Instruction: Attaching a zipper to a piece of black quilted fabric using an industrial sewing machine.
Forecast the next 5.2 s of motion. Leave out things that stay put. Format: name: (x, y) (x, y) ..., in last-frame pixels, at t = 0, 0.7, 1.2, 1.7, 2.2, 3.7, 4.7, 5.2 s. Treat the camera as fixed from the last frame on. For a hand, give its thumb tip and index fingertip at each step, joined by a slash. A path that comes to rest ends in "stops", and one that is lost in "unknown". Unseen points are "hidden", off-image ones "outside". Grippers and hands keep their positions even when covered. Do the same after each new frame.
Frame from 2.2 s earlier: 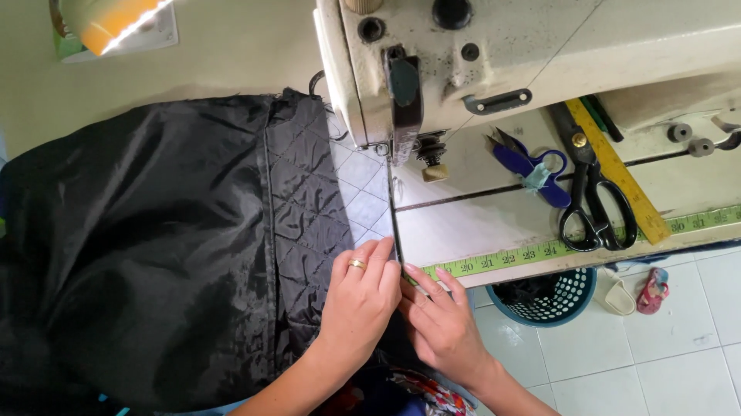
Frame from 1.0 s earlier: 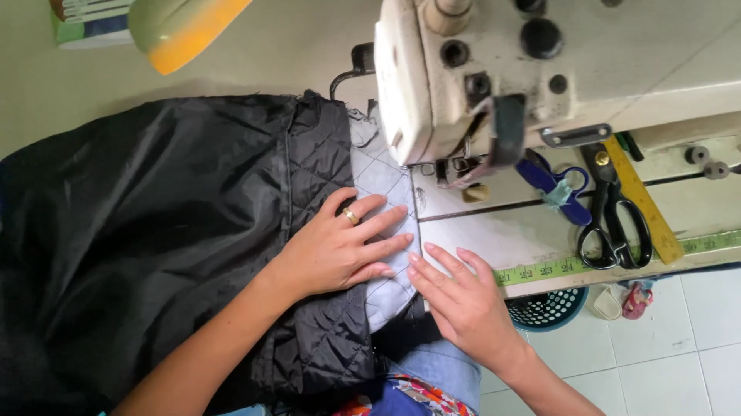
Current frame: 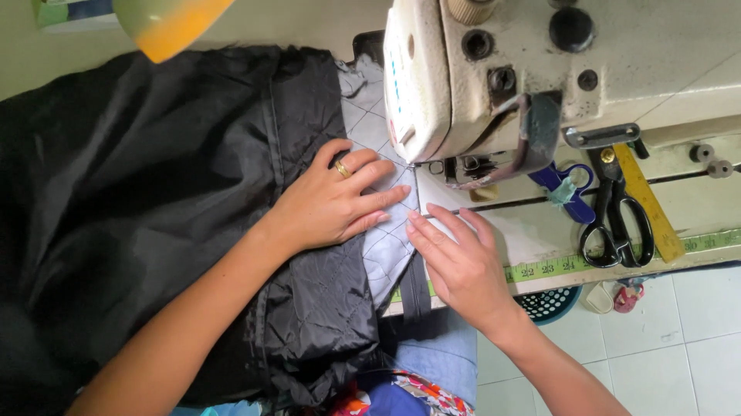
black quilted fabric: (208, 208) (196, 182) (194, 190) (201, 223) (219, 226) (213, 229) (199, 198) (200, 183)
dark gray zipper: (415, 283) (410, 268) (414, 255) (424, 249) (428, 251) (430, 308) (418, 301) (417, 291)
left hand: (388, 215)/(402, 190) (382, 188)/(392, 172) (377, 281)/(355, 276) (407, 287)/(399, 305) (411, 294)/(415, 315) (403, 283)/(391, 275) (388, 260)/(410, 230) (386, 236)/(405, 209)
right hand: (427, 246)/(408, 231) (421, 218)/(400, 202) (433, 303)/(417, 283) (437, 312)/(422, 292) (444, 322)/(423, 303) (435, 297)/(419, 278) (425, 276)/(410, 257) (423, 250)/(409, 234)

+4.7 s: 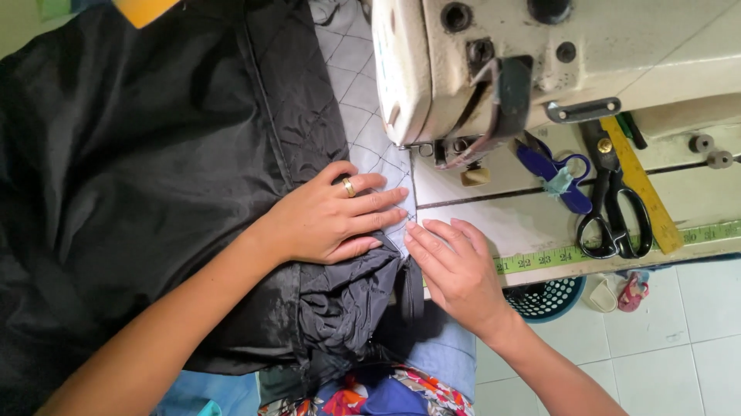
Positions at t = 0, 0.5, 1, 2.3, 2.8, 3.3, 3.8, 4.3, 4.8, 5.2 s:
black quilted fabric: (197, 179) (198, 164) (197, 152) (174, 169) (212, 193) (212, 196) (205, 199) (208, 179) (201, 170) (195, 157)
dark gray zipper: (411, 283) (410, 274) (410, 255) (415, 239) (418, 231) (420, 234) (426, 238) (424, 237) (418, 232) (417, 213)
left hand: (381, 242)/(404, 214) (380, 219)/(399, 193) (376, 192)/(394, 168) (369, 295)/(354, 278) (417, 294)/(412, 306) (422, 296)/(415, 309) (446, 336)/(415, 313) (406, 263)/(411, 222) (396, 243)/(404, 209) (396, 210)/(399, 181)
right hand: (419, 259)/(404, 241) (416, 234)/(403, 218) (416, 208)/(402, 195) (439, 282)/(424, 261) (438, 315)/(420, 298) (434, 322)/(423, 307) (434, 306)/(414, 281) (430, 298)/(411, 279) (423, 285)/(408, 270) (419, 260)/(404, 243)

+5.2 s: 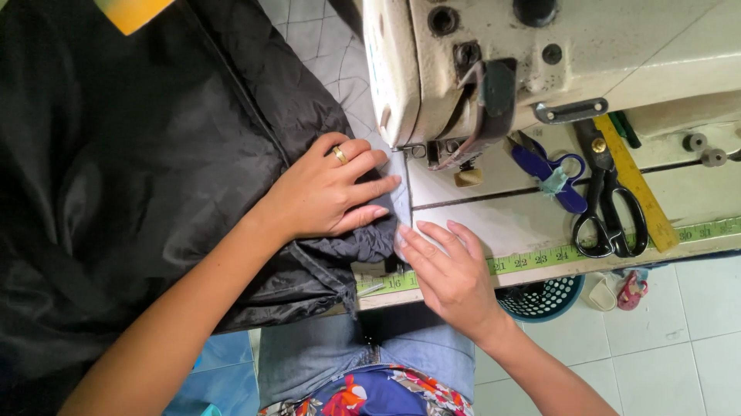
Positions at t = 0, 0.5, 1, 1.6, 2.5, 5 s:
black quilted fabric: (185, 162) (182, 147) (179, 166) (181, 166) (184, 166) (172, 117)
dark gray zipper: (410, 214) (404, 211) (406, 231) (408, 199) (405, 223) (371, 156)
left hand: (388, 211)/(390, 183) (378, 181)/(382, 168) (382, 248)/(387, 234) (378, 245)/(392, 231) (378, 240)/(389, 231) (364, 147)/(376, 141)
right hand: (412, 261)/(397, 245) (414, 231)/(398, 218) (430, 230)/(401, 221) (428, 247)/(403, 237) (419, 250)/(403, 237) (696, 165)/(703, 147)

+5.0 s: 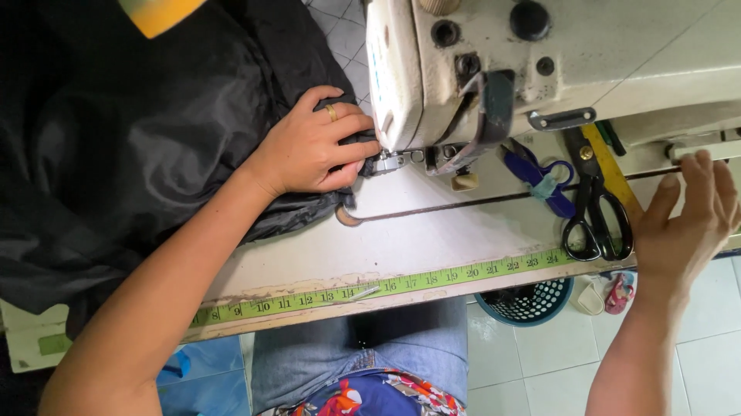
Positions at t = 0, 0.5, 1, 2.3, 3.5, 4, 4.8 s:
black quilted fabric: (174, 127) (145, 115) (116, 161) (76, 209) (114, 281) (108, 274) (116, 255)
dark gray zipper: (368, 165) (356, 133) (341, 96) (308, 84) (373, 241) (355, 233) (348, 172)
blue thread snips: (541, 184) (541, 184) (541, 184) (472, 187) (508, 198) stops
left hand: (361, 157)/(373, 151) (358, 171)/(373, 159) (321, 275)/(338, 257) (359, 234)/(350, 230) (310, 403)/(331, 371) (280, 267)/(290, 260) (378, 268)/(355, 218)

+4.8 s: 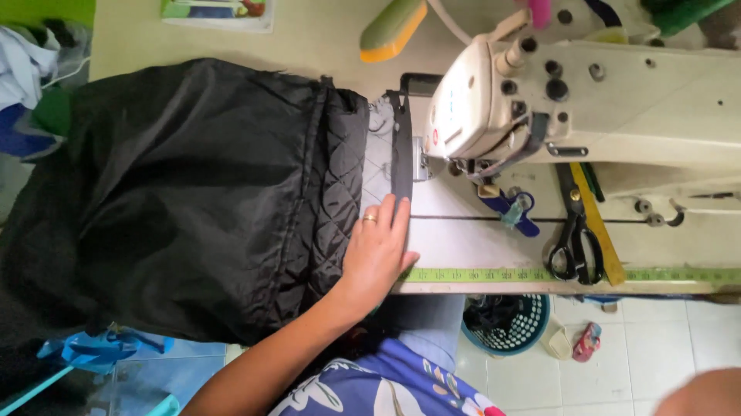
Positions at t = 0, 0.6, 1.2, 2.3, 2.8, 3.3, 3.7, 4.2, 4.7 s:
black quilted fabric: (214, 196) (181, 201) (174, 193) (183, 187) (187, 189) stops
dark gray zipper: (402, 168) (355, 193) (335, 175) (350, 188) (347, 194) stops
left hand: (409, 248)/(402, 202) (331, 208)/(336, 202) (320, 207)/(325, 223) (348, 170)/(346, 169) (343, 176)/(352, 187) (346, 178)/(354, 189) (347, 180)/(355, 191) (346, 181)/(353, 192) (351, 181)/(360, 189)
right hand: (576, 399)/(571, 380) (382, 187)/(382, 157) (356, 175)/(356, 170) (369, 179)/(372, 179) (378, 181)/(377, 187) (381, 183)/(379, 191) stops

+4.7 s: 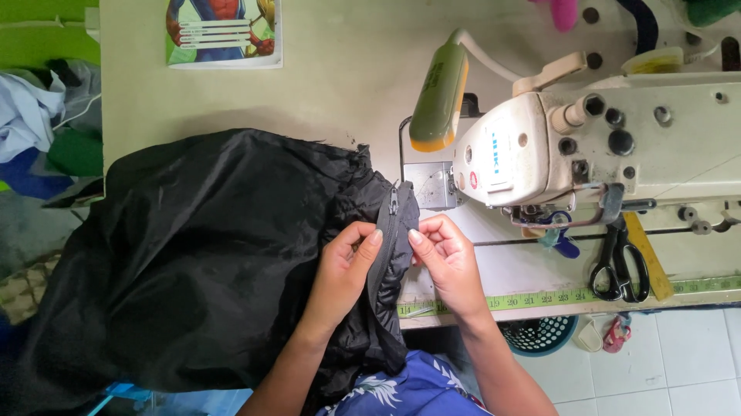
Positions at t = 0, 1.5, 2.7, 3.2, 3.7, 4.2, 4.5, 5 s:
black quilted fabric: (220, 260) (224, 264) (251, 267) (248, 262) (260, 259) (270, 253) (266, 267) (269, 270)
dark gray zipper: (382, 248) (429, 260) (446, 283) (446, 296) (452, 305) (454, 301) (452, 299) (447, 247)
left hand: (381, 233)/(390, 240) (408, 205)/(421, 202) (438, 210)/(430, 203) (438, 213)/(433, 208) (440, 193)/(436, 189) (444, 187)/(440, 179) (437, 216)/(435, 201) (428, 240)/(419, 245)
right hand: (414, 232)/(411, 234) (431, 243)/(438, 215) (443, 235)/(436, 233) (443, 241)/(455, 227) (458, 227)/(453, 216) (460, 229)/(461, 211) (458, 237)/(456, 227) (462, 252)/(456, 247)

